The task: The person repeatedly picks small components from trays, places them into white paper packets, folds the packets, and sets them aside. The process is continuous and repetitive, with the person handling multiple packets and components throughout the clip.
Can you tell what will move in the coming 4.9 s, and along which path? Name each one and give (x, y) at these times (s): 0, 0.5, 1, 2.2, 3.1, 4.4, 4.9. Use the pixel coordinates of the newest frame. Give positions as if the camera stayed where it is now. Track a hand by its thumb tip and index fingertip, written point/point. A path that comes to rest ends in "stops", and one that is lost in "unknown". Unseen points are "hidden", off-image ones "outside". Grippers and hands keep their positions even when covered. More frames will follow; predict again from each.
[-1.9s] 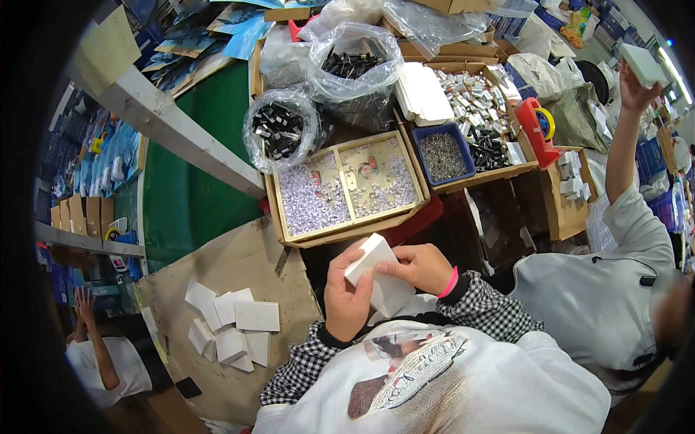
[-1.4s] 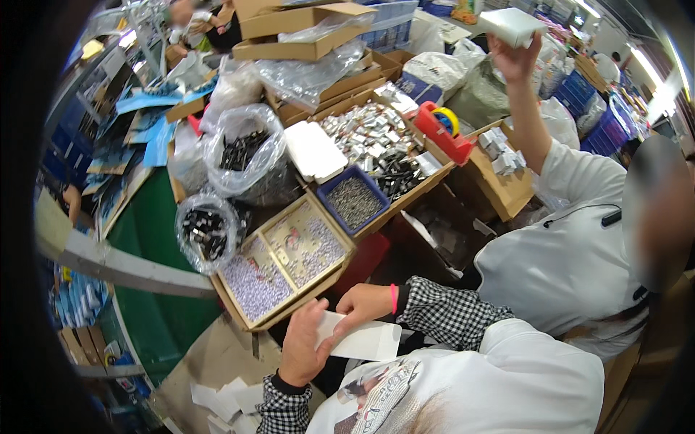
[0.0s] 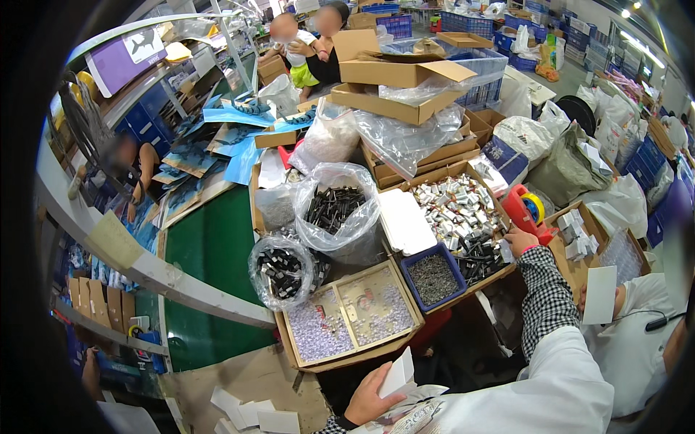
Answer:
white paper packet: (397, 379) (395, 379) (395, 378) (405, 379) (402, 381) (395, 377) (368, 355)
small clear plastic sachet: (507, 251) (509, 231) (509, 205) (507, 248) hidden (493, 224) (479, 207)
right hand: (512, 244)/(505, 238) (515, 226)/(519, 220) (516, 214)/(508, 211) (506, 233)/(507, 233) (509, 238)/(507, 235) (492, 223)/(493, 218) (484, 205)/(486, 198)

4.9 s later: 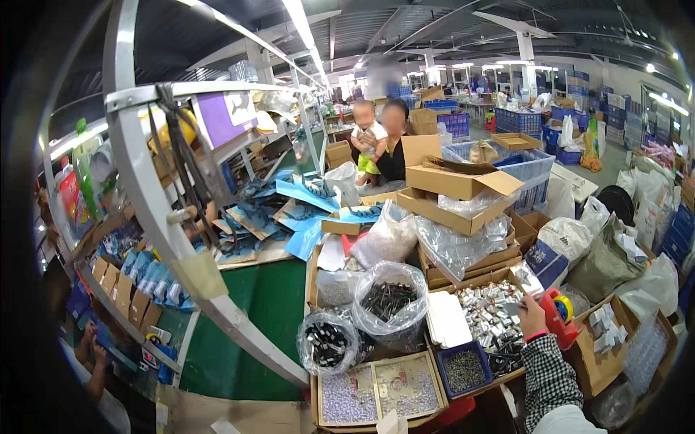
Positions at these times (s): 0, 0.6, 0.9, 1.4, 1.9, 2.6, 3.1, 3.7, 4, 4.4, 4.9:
white paper packet: (392, 424) outside outside outside outside outside outside outside outside outside outside
small clear plastic sachet: (514, 309) (383, 420) outside hidden hidden hidden hidden hidden hidden hidden hidden
small black component: hidden hidden hidden hidden hidden hidden hidden (500, 345) (443, 376) outside hidden
left hand: outside/(410, 429) outside outside outside outside outside outside outside outside outside outside
right hand: (519, 308)/(521, 302) (387, 420)/(374, 414) outside outside outside (506, 356)/(506, 350) (496, 359)/(491, 359) (501, 350)/(498, 343) (448, 382)/(446, 372) outside outside/(362, 426)

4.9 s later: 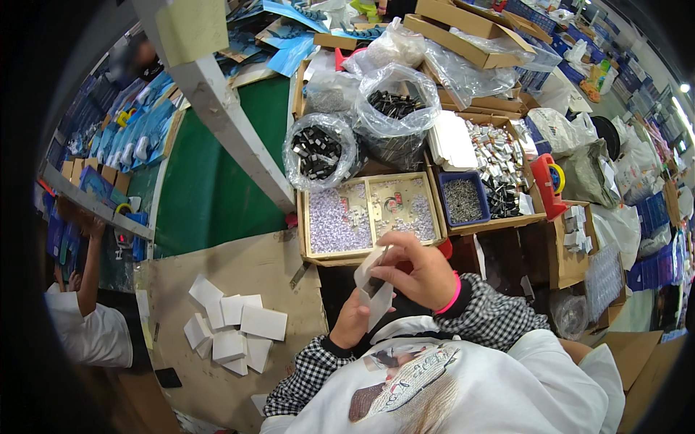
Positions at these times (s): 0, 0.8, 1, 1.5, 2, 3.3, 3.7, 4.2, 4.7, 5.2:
white paper packet: (375, 291) (402, 342) (410, 328) (361, 292) (340, 310) (348, 289) (364, 291) (374, 291) stops
left hand: (362, 310)/(383, 276) (404, 321)/(399, 290) (402, 334)/(403, 303) (383, 321)/(382, 293) (347, 335)/(357, 292) (364, 309)/(354, 288) (383, 311)/(375, 286) (390, 313)/(386, 282) stops
right hand: (378, 272)/(381, 242) (365, 298)/(355, 293) (376, 283)/(355, 286) (349, 240)/(349, 241) (359, 215)/(358, 210) (375, 240)/(371, 235) (372, 291)/(371, 278) (434, 218)/(431, 218) (451, 211)/(454, 209) (454, 213)/(453, 209)

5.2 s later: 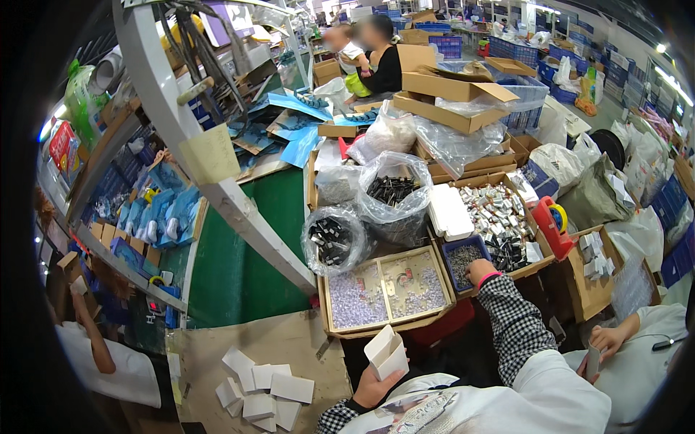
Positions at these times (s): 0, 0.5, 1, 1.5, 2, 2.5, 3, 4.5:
white paper packet: (387, 354) (382, 351) (389, 352) (390, 365) (407, 364) (405, 366) (407, 375) (422, 379)
left hand: (402, 372)/(397, 348) (397, 369)/(392, 346) (408, 368)/(396, 343) (358, 371)/(406, 351) (392, 376)/(384, 359) (386, 368)/(388, 365) (387, 365)/(389, 352) (418, 378)/(411, 351)
right hand: (466, 276)/(465, 272) (468, 262)/(472, 262) (390, 350)/(389, 341) (411, 353)/(404, 337) (422, 357)/(421, 342) (415, 357)/(412, 351) (415, 359)/(410, 352) (425, 366)/(419, 357)

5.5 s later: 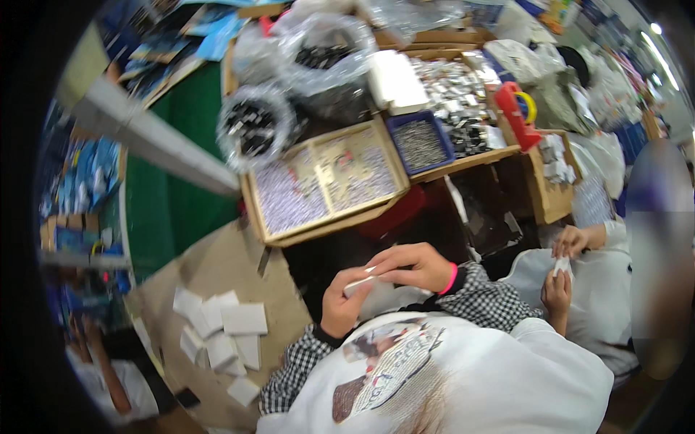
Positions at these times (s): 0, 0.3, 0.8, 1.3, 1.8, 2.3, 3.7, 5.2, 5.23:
white paper packet: (375, 295) (372, 287) (368, 279) (381, 268) (378, 269) hidden (365, 259) (351, 282) (349, 285)
left hand: (367, 290)/(365, 276) (366, 278)/(367, 268) (367, 263)/(367, 253) (387, 250)/(388, 242) (382, 251)/(384, 243) unknown
right hand: (386, 281)/(375, 271) (432, 200)/(423, 199) (543, 131)/(541, 133) (533, 129)/(532, 136) (543, 135)/(541, 137) (545, 143)/(542, 144) (434, 201)/(430, 200) (362, 279)/(372, 268) (363, 278)/(372, 267)

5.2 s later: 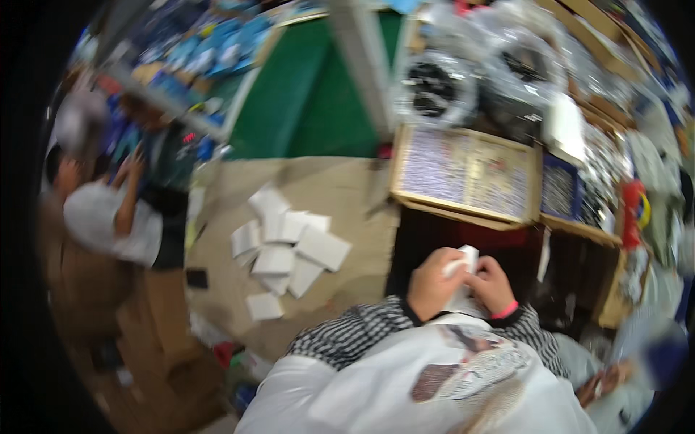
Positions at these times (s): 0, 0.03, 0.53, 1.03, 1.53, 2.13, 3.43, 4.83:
white paper packet: (463, 271) (454, 275) (283, 237) (307, 230) hidden hidden (292, 247) (292, 247)
white paper packet: (566, 128) (566, 128) (566, 128) (566, 128) (566, 128) (566, 128) (484, 217) (500, 278)
left hand: (460, 268)/(457, 258) (461, 267)/(457, 255) (279, 227)/(269, 216) (340, 241)/(330, 225) (283, 235)/(273, 222) (458, 266)/(461, 263) (490, 248)/(508, 200) (488, 274)/(503, 267)
right hand: (461, 274)/(472, 270) (462, 274)/(473, 270) (472, 266)/(472, 267) (463, 277)/(463, 278) (453, 269)/(452, 270) (556, 201)/(552, 198) (515, 239)/(507, 240) (521, 294)/(514, 268)

